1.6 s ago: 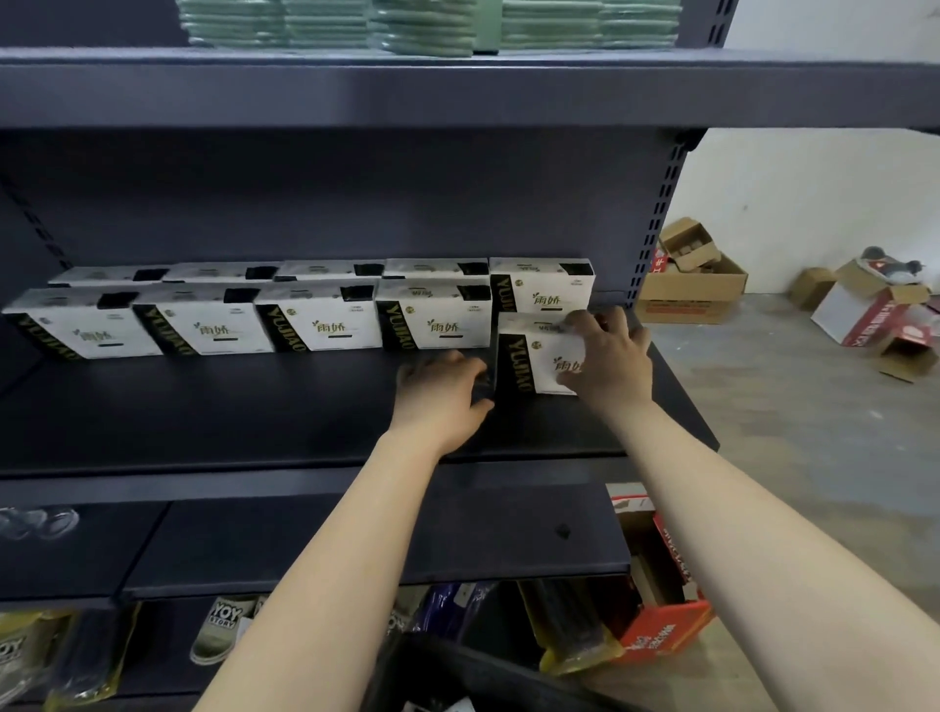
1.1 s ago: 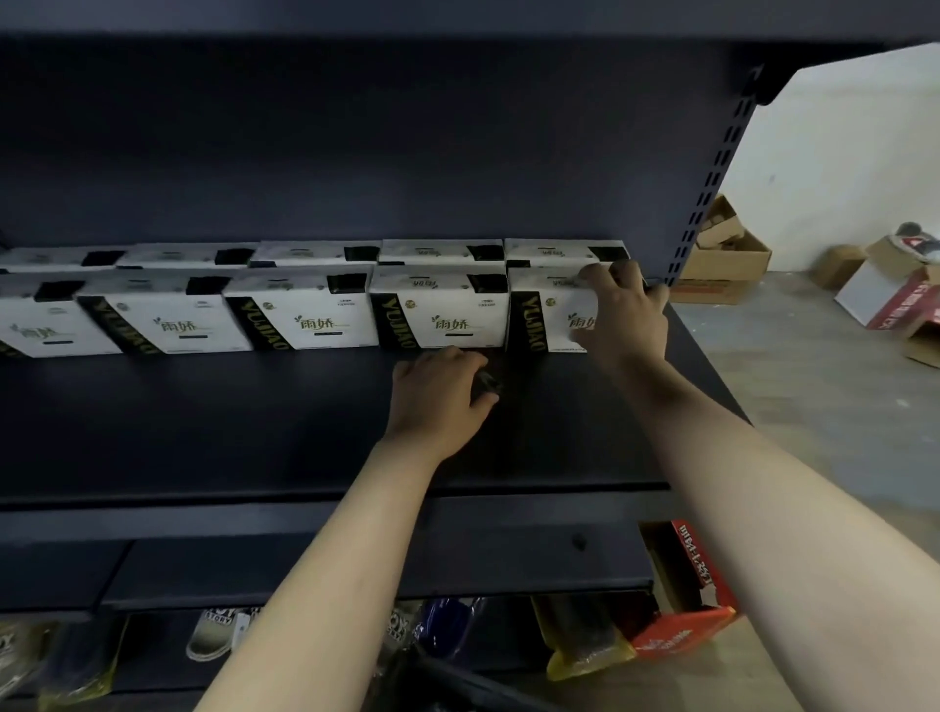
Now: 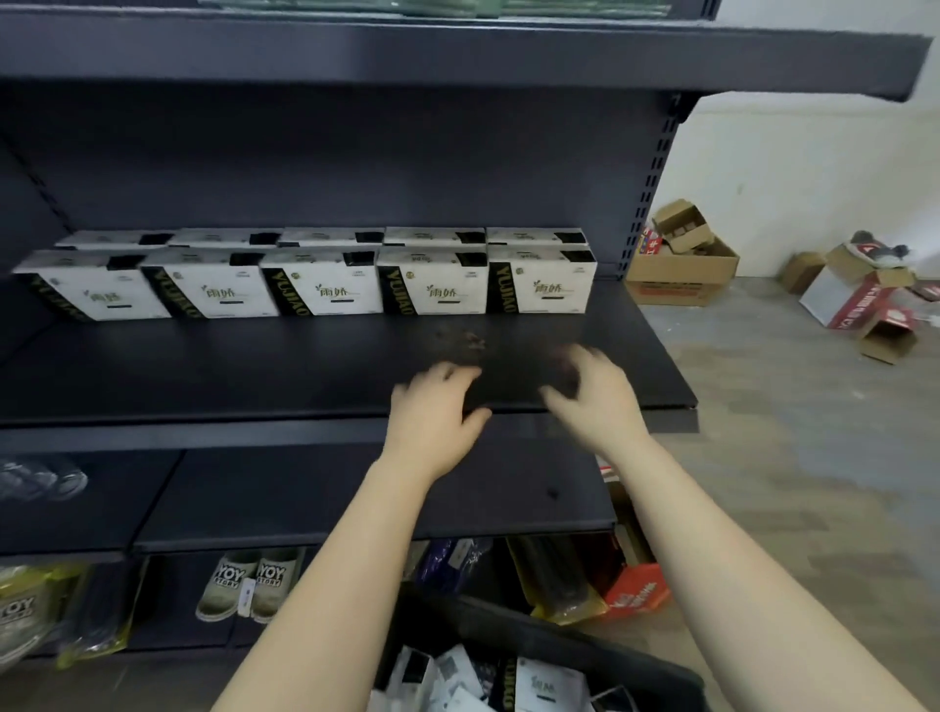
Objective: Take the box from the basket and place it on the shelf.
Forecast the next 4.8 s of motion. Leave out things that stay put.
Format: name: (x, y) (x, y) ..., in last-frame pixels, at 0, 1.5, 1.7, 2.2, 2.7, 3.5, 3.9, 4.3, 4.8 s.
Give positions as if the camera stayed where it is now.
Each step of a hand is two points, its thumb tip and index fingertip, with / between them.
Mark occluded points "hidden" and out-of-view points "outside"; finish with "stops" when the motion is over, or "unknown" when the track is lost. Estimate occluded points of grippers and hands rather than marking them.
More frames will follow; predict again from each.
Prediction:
white and black tissue box: hidden outside outside outside outside outside outside (520, 708) outside
left hand: (488, 405)/(479, 365) outside outside outside outside outside outside/(467, 673) (476, 676)/(474, 599) (464, 682)/(448, 622)
right hand: (544, 390)/(548, 351) outside outside outside outside outside outside/(552, 698) outside/(564, 663) outside/(563, 608)

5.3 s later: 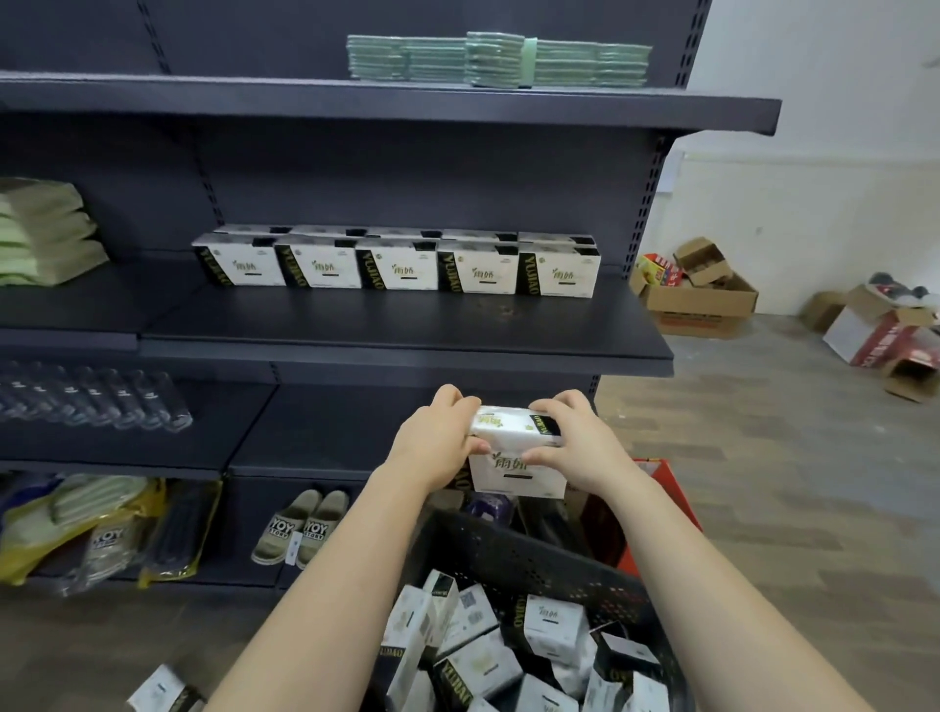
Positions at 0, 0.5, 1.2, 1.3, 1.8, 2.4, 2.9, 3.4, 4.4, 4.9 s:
white and black tissue box: (515, 451) (404, 378) (234, 296) (223, 293) (214, 277) (223, 272) stops
left hand: (487, 440)/(476, 411) (376, 372)/(356, 321) (193, 307)/(187, 272) (184, 304)/(180, 269) (167, 295)/(152, 259) (167, 298)/(161, 268) (169, 300)/(166, 274) (187, 298)/(186, 273) (407, 373)/(405, 335) (432, 460)/(431, 417)
right hand: (517, 453)/(530, 403) (421, 380)/(436, 339) (255, 300)/(277, 271) (245, 295)/(268, 265) (230, 291)/(246, 256) (238, 287)/(252, 251) (239, 286)/(254, 251) (246, 294)/(265, 244) (471, 375)/(491, 344) (499, 463)/(514, 429)

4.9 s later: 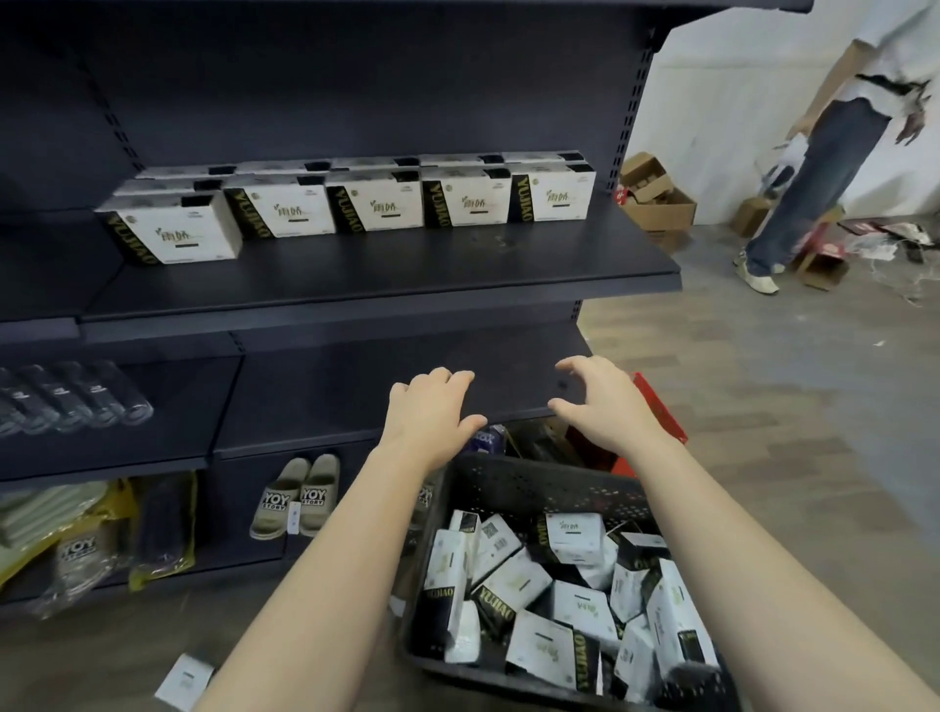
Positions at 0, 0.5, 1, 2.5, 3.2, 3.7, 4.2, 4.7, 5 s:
white and black tissue box: (679, 620) (679, 620) hidden (691, 600) (666, 606) (662, 579) (687, 495) (684, 458) (682, 448)
left hand: (484, 408)/(469, 364) (450, 525)/(439, 475) (512, 564)/(499, 509) (601, 601)/(580, 560) (587, 603)/(571, 568) (586, 589)/(567, 553) (606, 514)/(586, 472) (614, 438)/(632, 376) (630, 444)/(633, 392)
right hand: (551, 400)/(556, 364) (552, 535)/(560, 496) (616, 591)/(622, 549) (684, 630)/(685, 590) (660, 642)/(668, 608) (666, 613)/(679, 582) (684, 500)/(695, 462) (696, 457)/(678, 400) (699, 457)/(669, 397)

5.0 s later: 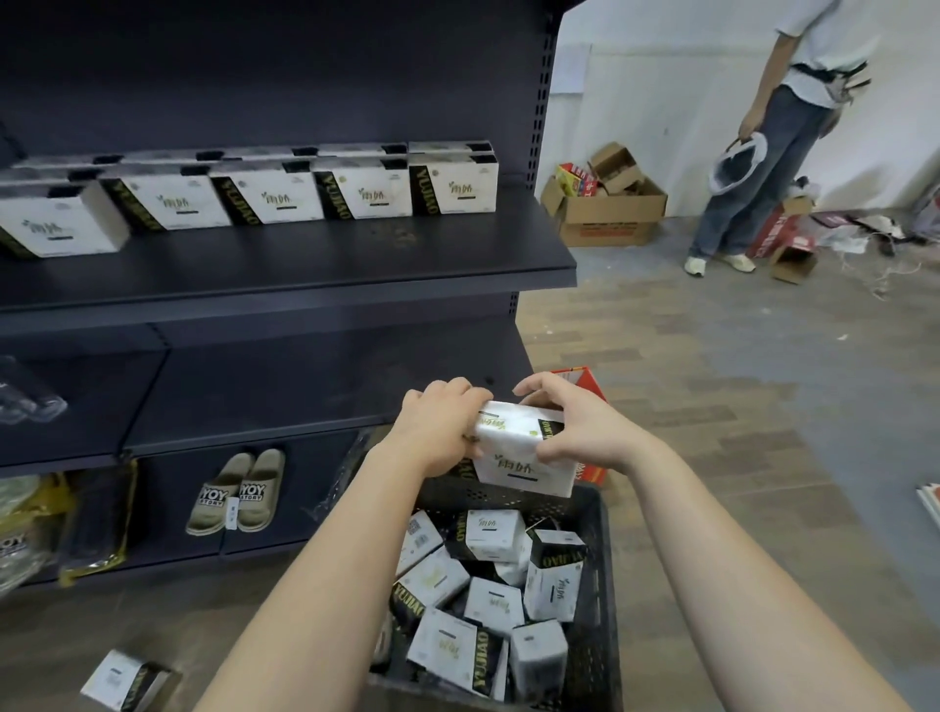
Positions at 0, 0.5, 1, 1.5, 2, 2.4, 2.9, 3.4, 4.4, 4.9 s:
white and black tissue box: (521, 448) (488, 421) (428, 375) (301, 286) (213, 267) (201, 245) (202, 226) (195, 223) (167, 216) (167, 216)
left hand: (480, 443)/(491, 391) (454, 429)/(451, 377) (364, 394)/(340, 317) (191, 348)/(170, 293) (87, 316)/(77, 268) (87, 294)/(81, 253) (103, 269)/(100, 246) (116, 274)/(115, 250) (316, 384)/(312, 349) (361, 490)/(346, 453)
right hand: (537, 457)/(516, 396) (491, 445)/(490, 380) (444, 389)/(447, 334) (276, 294)/(292, 240) (177, 271)/(189, 216) (167, 245)/(177, 204) (172, 226)/(182, 187) (169, 220)/(173, 176) (395, 385)/(410, 366) (456, 490)/(463, 459)

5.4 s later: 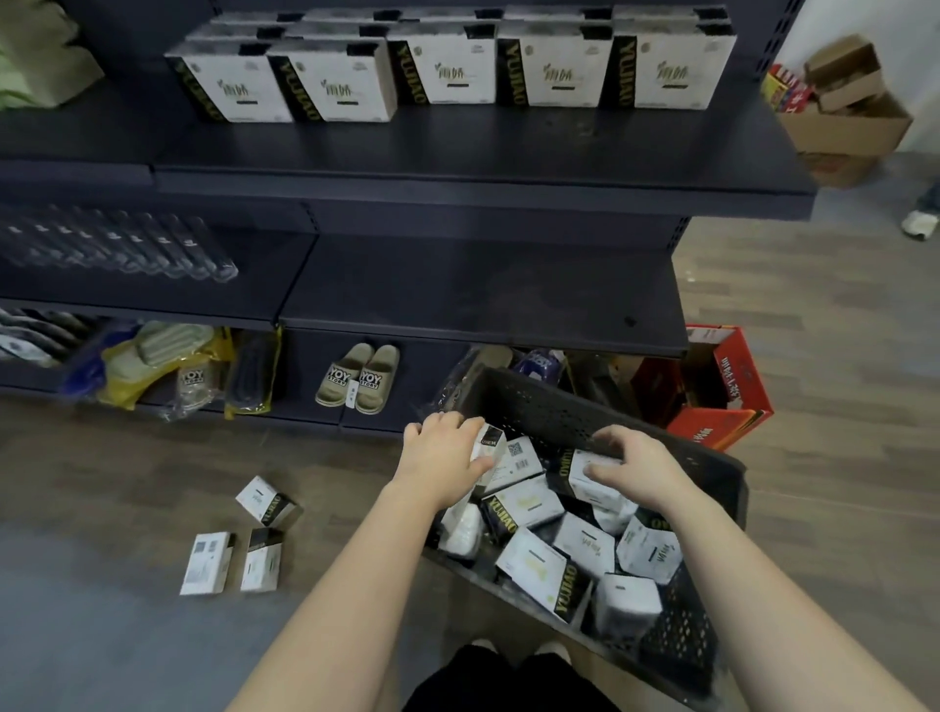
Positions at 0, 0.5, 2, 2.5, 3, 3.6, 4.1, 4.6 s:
white and black tissue box: (627, 606) (627, 606) (619, 598) (608, 509) (512, 375) (434, 321) (418, 286) (468, 271)
left hand: (493, 451)/(480, 410) (521, 500)/(512, 459) (581, 543)/(578, 512) (542, 488)/(537, 449) (461, 386)/(449, 336) (417, 362)/(394, 309) (424, 277)/(392, 317) (439, 295)/(418, 281)
right hand: (584, 470)/(592, 436) (609, 543)/(617, 508) (637, 610)/(630, 581) (624, 529)/(626, 481) (535, 391)/(539, 343) (472, 335)/(463, 278) (414, 419)/(418, 267) (493, 302)/(498, 227)

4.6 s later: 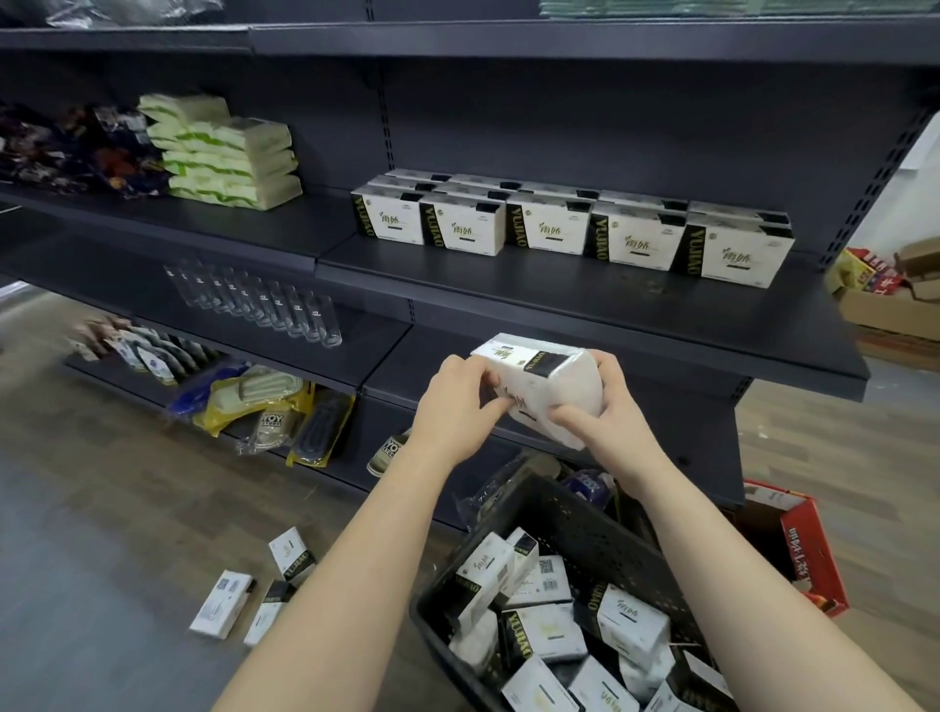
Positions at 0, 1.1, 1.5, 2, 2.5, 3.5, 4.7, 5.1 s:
white and black tissue box: (538, 386) (537, 356) (528, 275) (523, 250) (529, 241) (534, 233) stops
left hand: (510, 398)/(496, 383) (522, 371)/(502, 296) (482, 298)/(464, 248) (475, 274)/(469, 238) (484, 273)/(480, 243) (476, 274)/(472, 245) (587, 405)/(583, 353) (596, 497)/(582, 438)
right hand: (552, 412)/(566, 357) (549, 373)/(555, 321) (541, 289)/(560, 248) (531, 264)/(548, 229) (543, 256)/(557, 224) (543, 249)/(559, 218) (646, 407)/(669, 387) (662, 501)/(680, 471)

